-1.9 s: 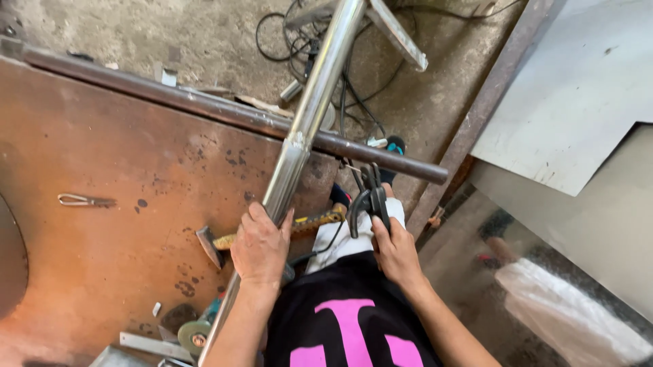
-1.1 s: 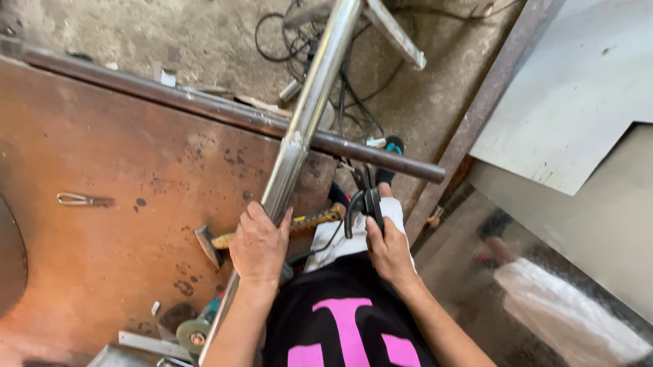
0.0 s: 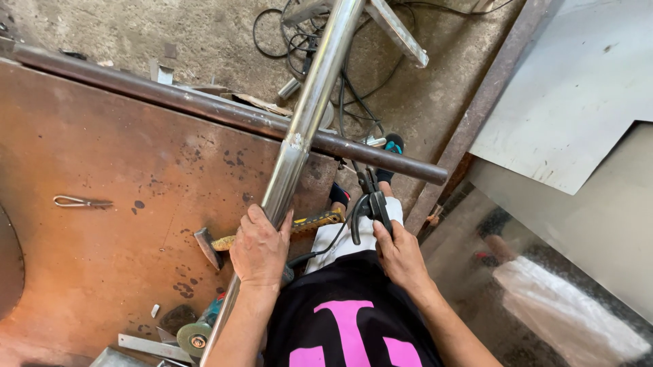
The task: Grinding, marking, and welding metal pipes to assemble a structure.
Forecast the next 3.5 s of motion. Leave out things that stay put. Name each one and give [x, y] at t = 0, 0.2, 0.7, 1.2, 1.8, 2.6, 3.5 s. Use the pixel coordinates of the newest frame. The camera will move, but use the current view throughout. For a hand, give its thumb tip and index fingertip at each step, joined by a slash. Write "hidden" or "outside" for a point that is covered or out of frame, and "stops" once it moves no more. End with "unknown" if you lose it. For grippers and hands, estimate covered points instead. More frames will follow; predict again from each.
black welding electrode holder: [374, 204] [378, 206] [376, 202] [376, 201] [377, 200] [373, 201] [360, 206]
left hand: [291, 213]/[259, 218] [291, 213]/[259, 218] [292, 212]/[260, 217] [292, 212]/[260, 217] [292, 213]/[260, 217] [292, 211]/[260, 215] [303, 220]/[257, 201]
right hand: [376, 222]/[378, 238] [379, 224]/[380, 240] [378, 222]/[380, 238] [379, 221]/[380, 233] [377, 216]/[379, 227] [374, 220]/[376, 201] [360, 229]/[362, 214]

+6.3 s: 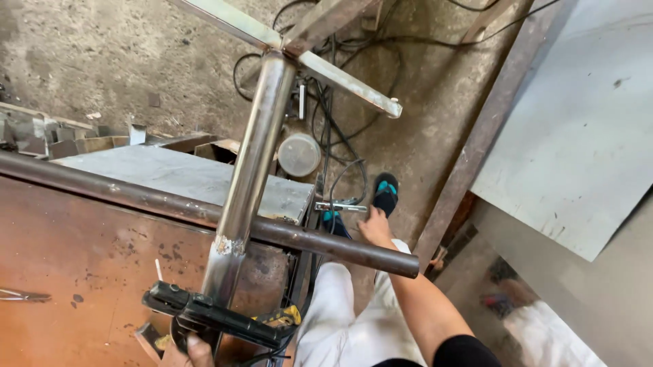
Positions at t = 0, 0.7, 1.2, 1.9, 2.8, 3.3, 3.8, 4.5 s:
shiny steel pipe with cross-shaped base: [229, 245] [228, 197] [204, 206] [231, 209] [239, 214] [231, 214] stops
black welding electrode holder: [209, 314] [220, 258] [329, 270] [336, 250] [305, 279] [293, 276] stops
silver welding ground clamp: [342, 207] [295, 241] [295, 241] [295, 241] hidden hidden hidden hidden
left hand: [200, 340]/[199, 316] [203, 289]/[188, 272] [217, 289]/[176, 274] [241, 291]/[196, 284] [244, 296]/[200, 286] [261, 315]/[194, 282] [267, 320]/[193, 284] [267, 318]/[195, 284]
right hand: [361, 217]/[372, 205] [277, 309]/[276, 273] [326, 301]/[332, 291] [328, 273]/[332, 281] [299, 303]/[311, 299] [286, 297]/[301, 293] stops

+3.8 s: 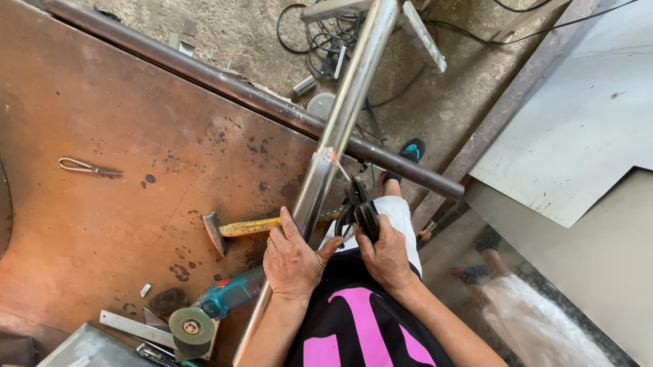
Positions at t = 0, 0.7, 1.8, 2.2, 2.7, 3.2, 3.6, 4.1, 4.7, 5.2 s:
black welding electrode holder: [363, 211] [364, 211] [376, 204] [367, 212] [366, 211] [368, 211] [378, 204] [369, 211] stops
left hand: [344, 240]/[280, 208] [344, 239]/[280, 210] [322, 225]/[284, 209] stops

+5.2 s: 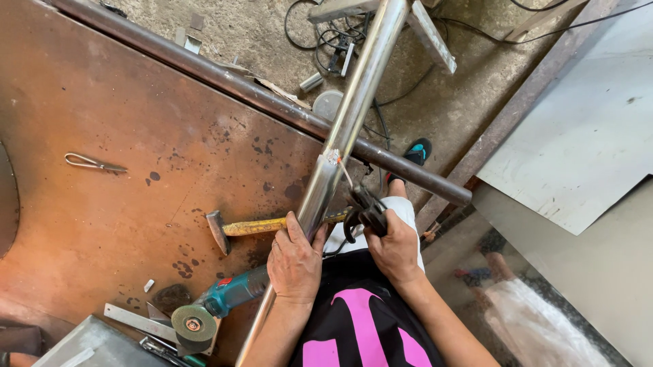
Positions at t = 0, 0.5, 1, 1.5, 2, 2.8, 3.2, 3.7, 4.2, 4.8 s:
black welding electrode holder: [369, 209] [379, 198] [396, 223] [387, 211] [387, 210] [386, 212] [387, 209] [367, 207] [364, 205] [364, 202]
right hand: [368, 223]/[375, 222] [367, 222]/[371, 232] [390, 239]/[397, 239] [382, 227]/[381, 220] [380, 224]/[381, 221] [382, 231]/[380, 227] [378, 231]/[382, 234] [360, 221]/[364, 225] [357, 220]/[361, 222] [356, 219]/[361, 217]

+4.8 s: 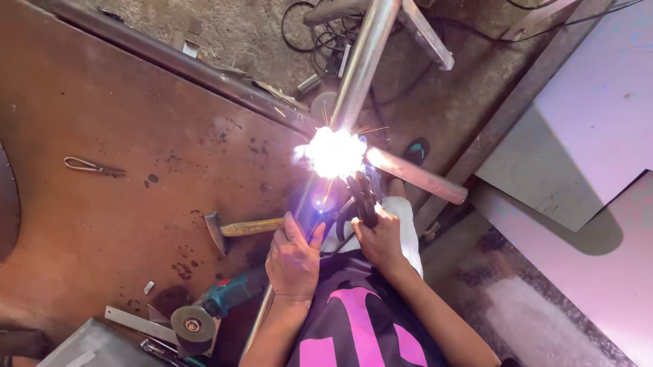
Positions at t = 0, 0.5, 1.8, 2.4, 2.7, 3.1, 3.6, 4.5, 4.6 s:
shiny steel pipe with cross-shaped base: [328, 158] [327, 160] [328, 160] [322, 157] [315, 153] [317, 147] [316, 150] stops
black welding electrode holder: [363, 202] [364, 205] [367, 206] [380, 208] [382, 207] [372, 205] [357, 197] stops
left hand: [321, 228]/[286, 215] [321, 227]/[285, 215] [321, 228]/[290, 219] [306, 222]/[276, 210] [311, 231]/[278, 214] [305, 221]/[271, 206] stops
right hand: [356, 220]/[361, 217] [357, 221]/[362, 221] [360, 226]/[363, 229] [367, 222]/[368, 220] [369, 221]/[370, 219] [367, 221]/[369, 220] [351, 211]/[353, 209] stops

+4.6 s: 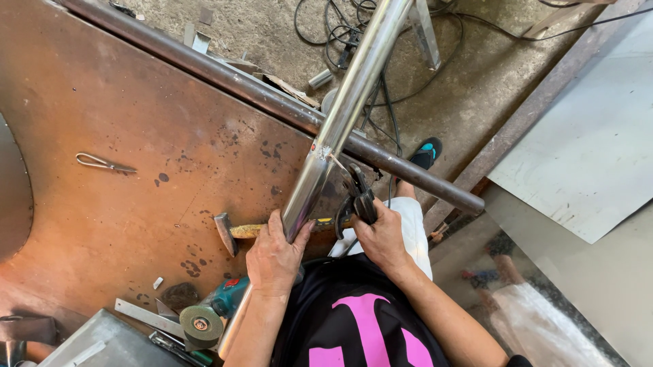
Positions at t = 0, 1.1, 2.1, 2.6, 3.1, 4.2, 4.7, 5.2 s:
shiny steel pipe with cross-shaped base: [321, 152] [323, 151] [325, 154] [326, 155] [317, 146] [309, 141] stops
left hand: [312, 225]/[275, 211] [311, 225]/[275, 211] [309, 223]/[272, 208] [305, 221]/[270, 205] [302, 222]/[268, 200] [295, 213]/[264, 205] [296, 217]/[278, 218] [287, 216]/[282, 227]

